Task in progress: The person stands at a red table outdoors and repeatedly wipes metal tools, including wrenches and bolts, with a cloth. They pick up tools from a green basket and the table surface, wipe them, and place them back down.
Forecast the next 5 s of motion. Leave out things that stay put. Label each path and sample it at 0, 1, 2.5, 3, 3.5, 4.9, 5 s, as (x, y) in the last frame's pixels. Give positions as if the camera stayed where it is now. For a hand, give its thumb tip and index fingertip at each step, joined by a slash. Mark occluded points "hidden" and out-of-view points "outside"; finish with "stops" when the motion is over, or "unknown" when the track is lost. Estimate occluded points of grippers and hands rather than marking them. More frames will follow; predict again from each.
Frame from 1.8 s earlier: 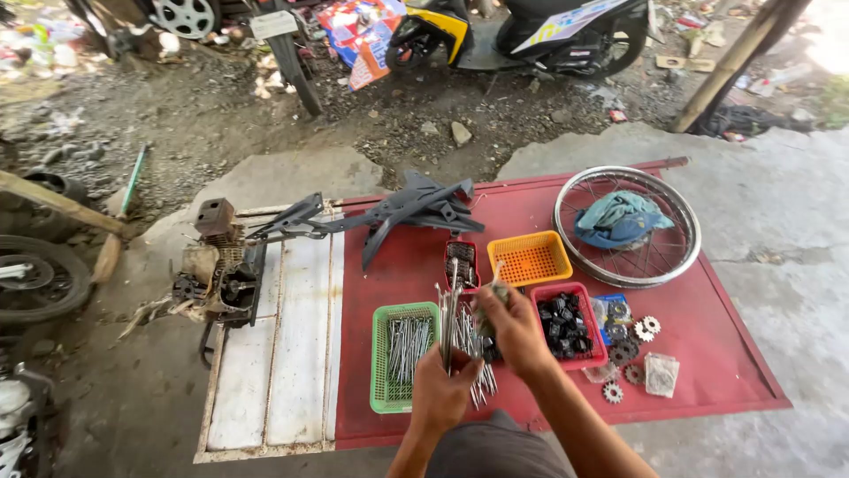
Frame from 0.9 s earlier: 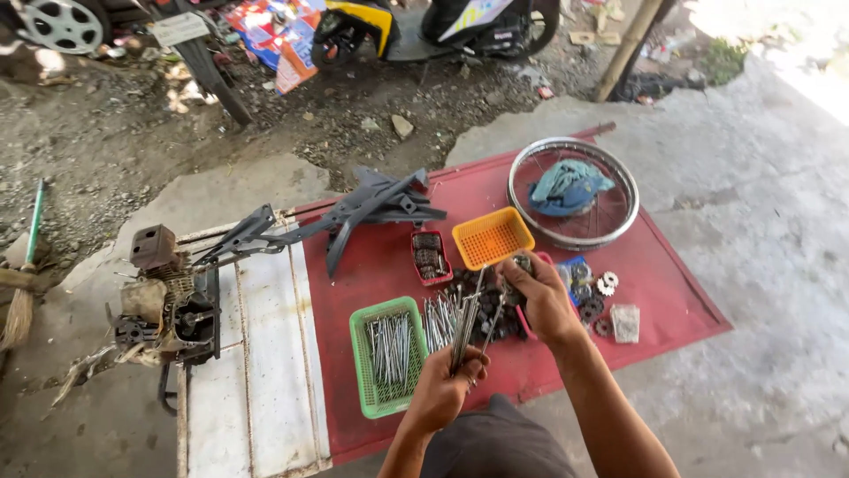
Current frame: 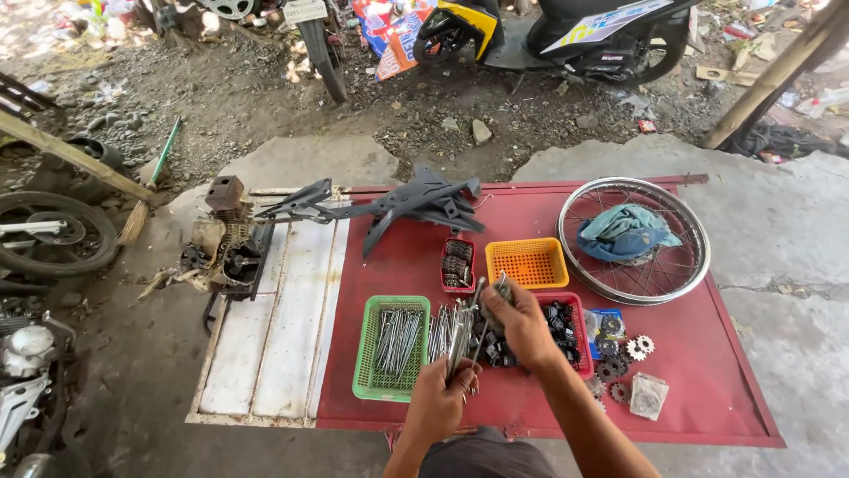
olive green rag: (497, 300) (440, 339) (462, 324) (419, 332) (432, 342) (388, 353) (384, 347)
bundle of metal spokes: (458, 344) (415, 326) (425, 315) (380, 345) (387, 320) (341, 336) (329, 340)
single metal spoke: (486, 329) (457, 315) (476, 292) (410, 335) (450, 313) (376, 307) (378, 300)
left hand: (470, 373)/(478, 376) (425, 367)/(424, 368) (461, 361)/(451, 360) (387, 390)/(382, 395) (418, 375)/(407, 375) (371, 362)/(373, 368) (352, 355)/(356, 361)
right hand: (489, 293)/(492, 310) (427, 328)/(425, 339) (463, 308)/(459, 319) (415, 319)/(414, 329) (426, 328)/(424, 336) (363, 354)/(363, 347) (361, 343)/(363, 339)

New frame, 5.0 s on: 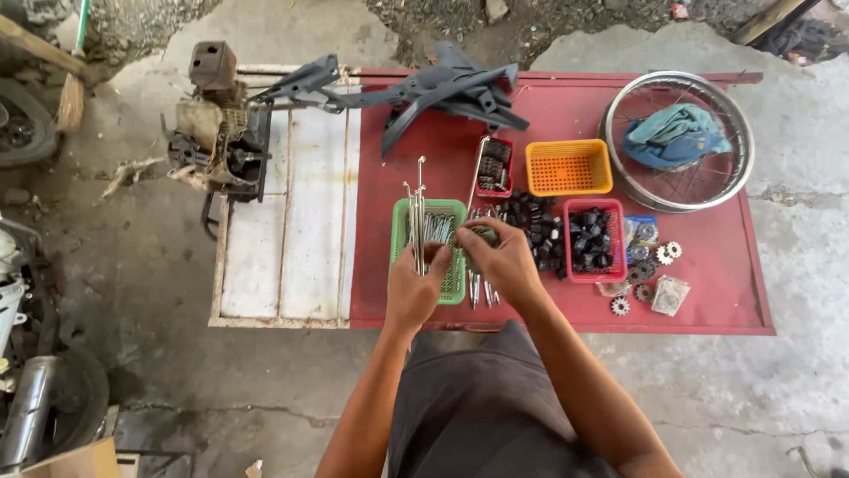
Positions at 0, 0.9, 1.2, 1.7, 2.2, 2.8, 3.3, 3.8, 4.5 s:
olive green rag: (482, 238) (440, 289) (490, 264) (639, 220) (670, 217) (576, 213) (615, 240) (634, 220) (638, 234)
bundle of metal spokes: (418, 231) (404, 258) (468, 274) (590, 251) (602, 252) (500, 233) (491, 251) (596, 234) (605, 219)
single metal spoke: (474, 186) (429, 247) hidden hidden hidden hidden hidden hidden hidden
single metal spoke: hidden hidden hidden (612, 232) (639, 227) (544, 225) (561, 257) (650, 188) (682, 162)
left hand: (450, 247)/(448, 254) (405, 275)/(421, 287) (466, 274)/(482, 293) (591, 272)/(601, 291) (607, 270)/(616, 281) (498, 257)/(502, 282) (501, 273)/(506, 293) (614, 258)/(629, 278) (632, 267)/(634, 285)
right hand: (456, 234)/(455, 230) (432, 284)/(434, 286) (472, 253)/(474, 251) (632, 202)/(621, 202) (656, 207)/(652, 196) (558, 200)/(557, 195) (614, 219)/(607, 217) (689, 198)/(639, 183) (637, 225)/(615, 205)

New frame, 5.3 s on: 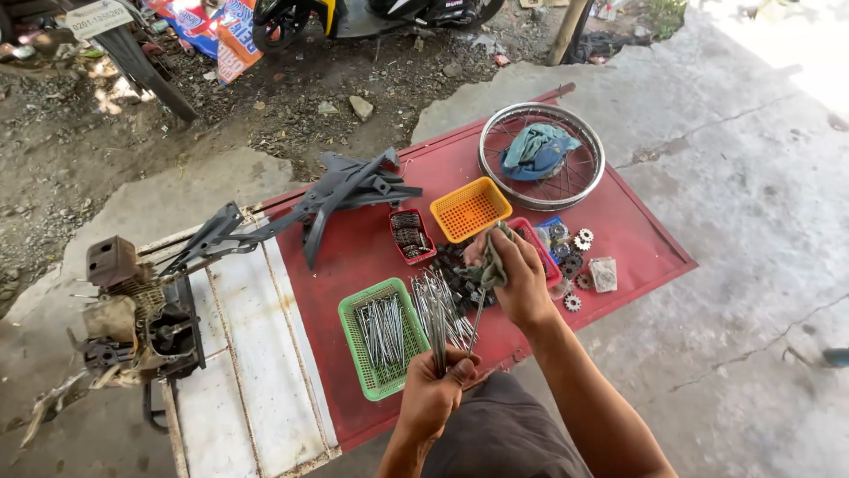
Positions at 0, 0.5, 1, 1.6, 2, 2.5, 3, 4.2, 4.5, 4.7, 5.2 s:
olive green rag: (494, 260) (510, 286) (540, 263) (447, 246) (434, 324) (535, 253) (544, 280) (403, 316) (446, 260) (482, 215) (492, 272)
bundle of metal spokes: (439, 339) (467, 302) (507, 306) (418, 337) (407, 306) (474, 333) (515, 283) (377, 299) (414, 315) (443, 310) (457, 263)
single metal spoke: (480, 305) (513, 240) (526, 224) (445, 288) (456, 250) (517, 303) (540, 215) (413, 242) (451, 259) (475, 268) (491, 203)
left hand: (470, 363)/(474, 365) (515, 331)/(518, 325) (550, 314)/(549, 313) (456, 363)/(454, 365) (431, 346)/(436, 344) (506, 364)/(504, 369) (555, 306)/(554, 291) (416, 341)/(414, 334) (449, 343)/(446, 348) (464, 340)/(473, 332) (498, 299)/(501, 283)
right hand: (497, 237)/(480, 252) (509, 288)/(483, 271) (534, 253)/(536, 271) (445, 230)/(433, 254) (432, 317)/(419, 314) (539, 234)/(518, 246) (541, 267)/(535, 282) (406, 310)/(400, 316) (453, 246)/(436, 257) (474, 223)/(476, 206) (494, 262)/(476, 270)

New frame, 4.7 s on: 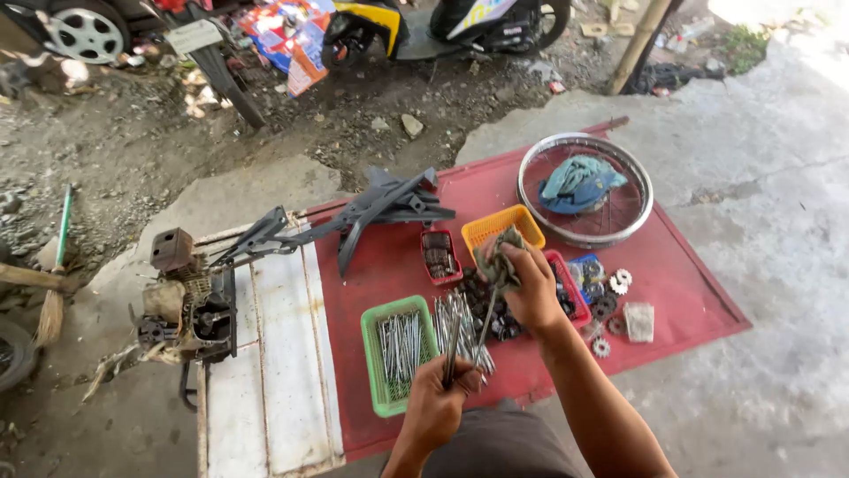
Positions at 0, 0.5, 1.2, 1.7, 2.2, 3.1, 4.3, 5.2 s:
olive green rag: (501, 260) (506, 318) (474, 270) (448, 343) (551, 273) (509, 273) (463, 334) (506, 333)
bundle of metal spokes: (452, 348) (472, 304) (438, 346) (427, 342) (492, 343) (472, 333) (429, 324) (465, 315)
single metal spoke: (490, 312) (514, 247) (471, 310) (471, 291) (533, 325) (508, 282) (485, 276) (522, 261)
left hand: (470, 383)/(479, 376) (510, 346)/(514, 331) (471, 377)/(468, 378) (465, 386)/(466, 375) (516, 385)/(518, 383) (521, 364)/(511, 365) (478, 369)/(475, 356) (516, 350)/(513, 346)
right hand: (492, 267)/(496, 251) (510, 308)/(490, 314) (479, 255)/(470, 269) (456, 325)/(446, 335) (558, 256)/(538, 269) (510, 257)/(500, 273) (469, 318)/(454, 328) (513, 328)/(496, 329)

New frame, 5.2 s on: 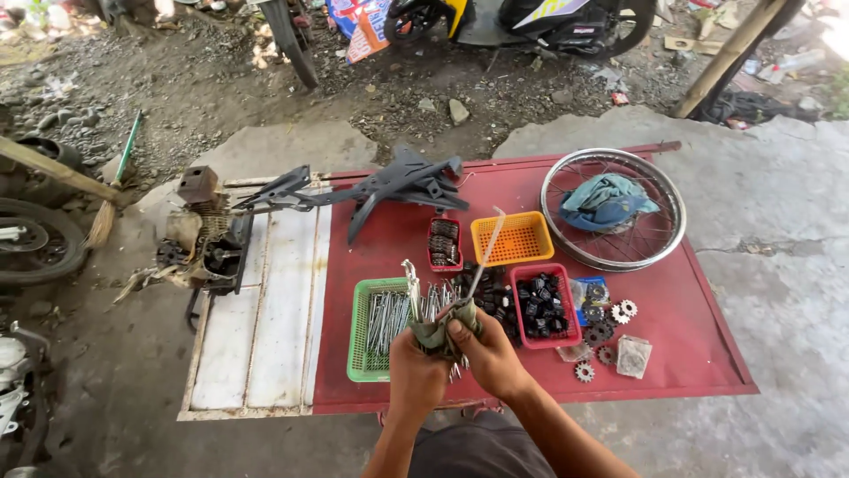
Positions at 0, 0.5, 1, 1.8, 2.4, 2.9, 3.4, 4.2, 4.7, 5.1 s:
olive green rag: (444, 329) (400, 249) (357, 312) (444, 327) (441, 264) (347, 332) (371, 388) (374, 347) (476, 312) (477, 298)
bundle of metal spokes: (414, 303) (362, 322) (336, 289) (413, 302) (393, 331) (305, 319) (319, 357) (354, 341) (433, 311) (454, 315)
single metal spoke: (482, 264) (397, 292) (402, 264) (477, 269) (435, 307) (335, 271) (366, 355) hidden hidden hidden
single metal spoke: hidden hidden hidden hidden hidden hidden hidden hidden (462, 303) (482, 296)
left hand: (453, 349)/(452, 344) (381, 355)/(387, 357) (367, 333)/(372, 316) (459, 347)/(453, 334) (419, 366)/(424, 367) (330, 346)/(334, 349) (321, 372)/(330, 383) (350, 358)/(361, 371) (434, 328)/(443, 340) (470, 331)/(483, 347)
right hand: (452, 326)/(437, 323) (417, 233)/(399, 235) (364, 305)/(356, 308) (451, 317)/(443, 330) (453, 246)/(432, 253) (328, 334)/(330, 321) (362, 379)/(364, 390) (362, 338)/(367, 337) (468, 302)/(465, 305) (493, 289)/(476, 273)

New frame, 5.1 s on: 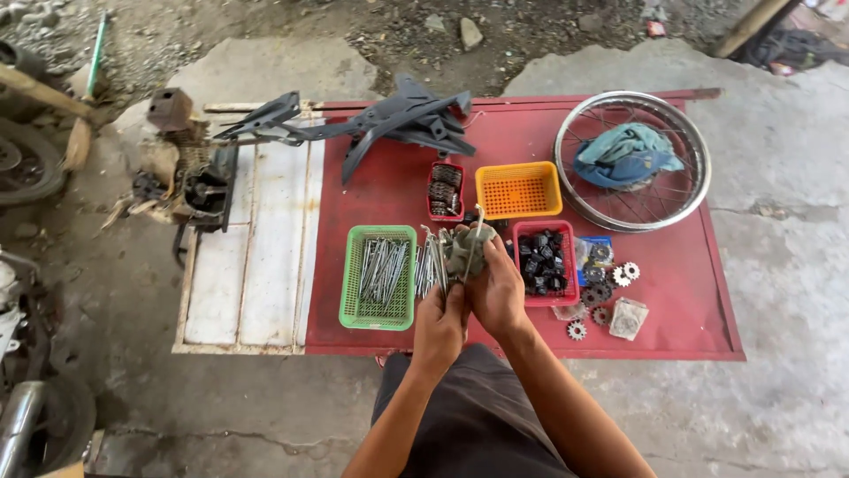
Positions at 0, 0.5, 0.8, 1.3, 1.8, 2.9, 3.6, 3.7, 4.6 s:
olive green rag: (466, 251) (398, 250) (380, 259) (374, 288) (461, 287) (378, 213) (352, 269) (376, 263) (451, 294)
bundle of metal spokes: (439, 267) (374, 246) (353, 250) (358, 278) (417, 289) (349, 272) (338, 249) (362, 256) (409, 287)
single metal spoke: (471, 250) (416, 230) (411, 248) (404, 249) (473, 258) (363, 253) (388, 232) (405, 235) (474, 264)
left hand: (455, 284)/(467, 302) (387, 271)/(396, 286) (367, 290)/(373, 288) (372, 321)/(374, 318) (434, 329)/(447, 325) (368, 316)/(366, 315) (367, 300)/(368, 291) (385, 305)/(385, 300) (453, 334)/(444, 332)
right hand: (484, 243)/(468, 223) (406, 245)/(392, 234) (393, 263)/(379, 250) (384, 281)/(368, 273) (475, 270)/(450, 275) (392, 207)/(370, 204) (358, 264)/(345, 267) (381, 261)/(365, 262) (465, 292)/(445, 289)

